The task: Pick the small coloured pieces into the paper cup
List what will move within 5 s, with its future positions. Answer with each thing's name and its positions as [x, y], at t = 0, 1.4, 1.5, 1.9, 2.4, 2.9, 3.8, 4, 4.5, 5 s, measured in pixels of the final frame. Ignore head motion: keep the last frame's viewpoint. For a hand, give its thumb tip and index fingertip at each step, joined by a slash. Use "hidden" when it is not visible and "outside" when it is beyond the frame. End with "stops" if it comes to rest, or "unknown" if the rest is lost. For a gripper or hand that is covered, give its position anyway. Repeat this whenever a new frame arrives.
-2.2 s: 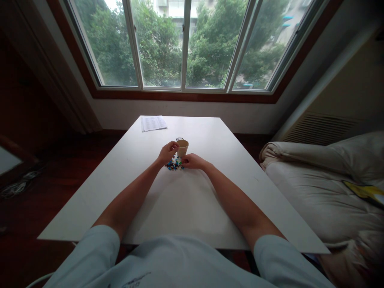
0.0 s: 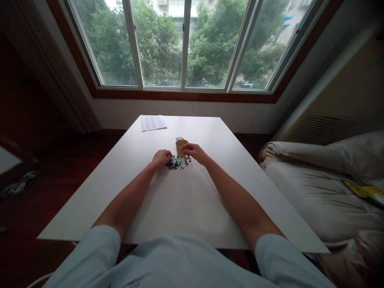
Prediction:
small coloured piece: [181, 149] [187, 143] [187, 142] [186, 143] hidden hidden hidden hidden hidden hidden
small coloured piece: hidden [170, 145] [170, 145] [171, 144] [178, 141] hidden hidden hidden hidden hidden
left hand: [170, 158]/[172, 158] [171, 143]/[170, 145] [170, 143]/[170, 144] [172, 142]/[171, 144] [178, 145]/[179, 140] [175, 152]/[176, 152] [175, 161]/[177, 161] stops
right hand: [183, 152]/[182, 150] [188, 144]/[187, 143] [188, 144]/[187, 143] [188, 144]/[187, 144] [189, 144]/[187, 144] [183, 159]/[181, 159] [183, 161]/[182, 161] [183, 161]/[182, 161] [184, 162]/[182, 162] [185, 159]/[184, 159]

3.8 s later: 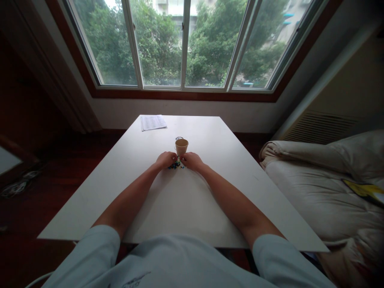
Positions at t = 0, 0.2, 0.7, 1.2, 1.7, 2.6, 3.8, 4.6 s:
small coloured piece: hidden hidden hidden [183, 153] [183, 153] [185, 140] hidden hidden
left hand: [175, 161]/[177, 160] [175, 161]/[176, 161] [175, 162]/[176, 161] [175, 161]/[176, 161] [174, 161]/[175, 161] [174, 160]/[176, 160] [175, 144]/[175, 145] [174, 146]/[176, 147]
right hand: [183, 161]/[182, 161] [183, 161]/[181, 161] [183, 162]/[181, 162] [185, 159]/[183, 159] [184, 158]/[184, 158] [188, 143]/[186, 141] [197, 147]/[194, 146] [194, 148]/[191, 147]

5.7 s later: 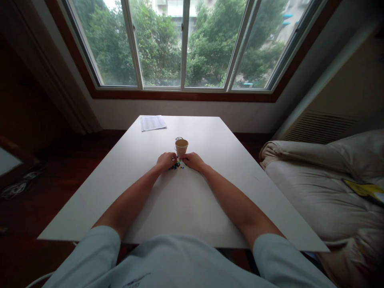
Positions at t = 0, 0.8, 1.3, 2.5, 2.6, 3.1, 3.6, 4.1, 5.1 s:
small coloured piece: hidden hidden hidden [185, 154] [186, 148] [187, 142] hidden hidden hidden
left hand: [176, 161]/[176, 160] [175, 160]/[176, 160] [175, 158]/[175, 159] [175, 144]/[175, 145] [174, 145]/[174, 146] [179, 158]/[179, 158] [177, 160]/[177, 160] [176, 160]/[176, 159] [177, 162]/[179, 163]
right hand: [184, 160]/[181, 159] [183, 160]/[182, 160] [183, 161]/[182, 160] [186, 155]/[186, 155] [187, 150]/[187, 151] [187, 143]/[186, 143] [187, 154]/[184, 154] [182, 161]/[180, 160] [187, 158]/[185, 157]

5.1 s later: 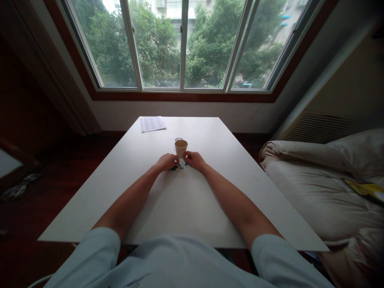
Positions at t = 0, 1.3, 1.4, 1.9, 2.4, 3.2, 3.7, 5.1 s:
small coloured piece: [185, 156] [187, 152] [187, 152] [188, 151] [186, 143] hidden hidden hidden
right hand: [186, 159]/[185, 158] [189, 153]/[189, 153] [189, 153]/[189, 153] [189, 152]/[189, 152] [188, 145]/[187, 145] [194, 149]/[193, 150] [192, 151]/[191, 151] [191, 151]/[190, 152]

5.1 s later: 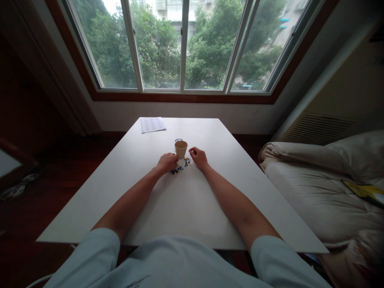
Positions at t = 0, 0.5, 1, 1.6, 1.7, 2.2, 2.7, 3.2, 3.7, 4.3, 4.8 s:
small coloured piece: hidden [176, 154] [172, 149] [173, 144] [174, 144] [179, 142] hidden hidden hidden hidden hidden
left hand: [175, 163]/[177, 163] [175, 158]/[178, 158] [170, 151]/[173, 150] [172, 147]/[172, 145] [174, 147]/[175, 145] [180, 143]/[181, 143] [176, 145]/[178, 143] [172, 147]/[175, 146] [173, 153]/[175, 152] [176, 158]/[178, 158] [179, 156]/[179, 157]
right hand: [191, 152]/[190, 153] [191, 152]/[190, 153] [191, 152]/[190, 153] [191, 152]/[189, 153] [191, 152]/[189, 153] [191, 152]/[189, 153] [188, 158]/[186, 159] [186, 160]/[185, 159] [185, 162]/[183, 161] [182, 160]/[182, 159] [181, 158]/[181, 157]

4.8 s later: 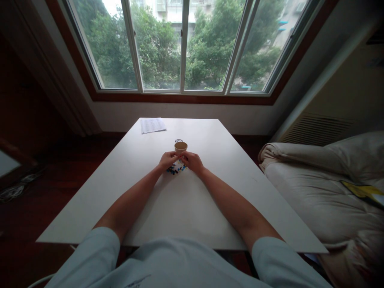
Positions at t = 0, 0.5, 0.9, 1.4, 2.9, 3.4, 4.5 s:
small coloured piece: [181, 155] [180, 155] [181, 154] [185, 146] hidden hidden hidden
left hand: [180, 157]/[179, 157] [179, 155]/[180, 157] [179, 155]/[180, 157] [184, 164]/[185, 164] [185, 165]/[186, 166] [179, 150]/[180, 149] [171, 149]/[171, 149]
right hand: [181, 158]/[181, 157] [181, 158]/[182, 157] [181, 157]/[182, 157] [187, 148]/[186, 147] [195, 149]/[194, 150] [195, 149]/[193, 150] [193, 158]/[193, 160]

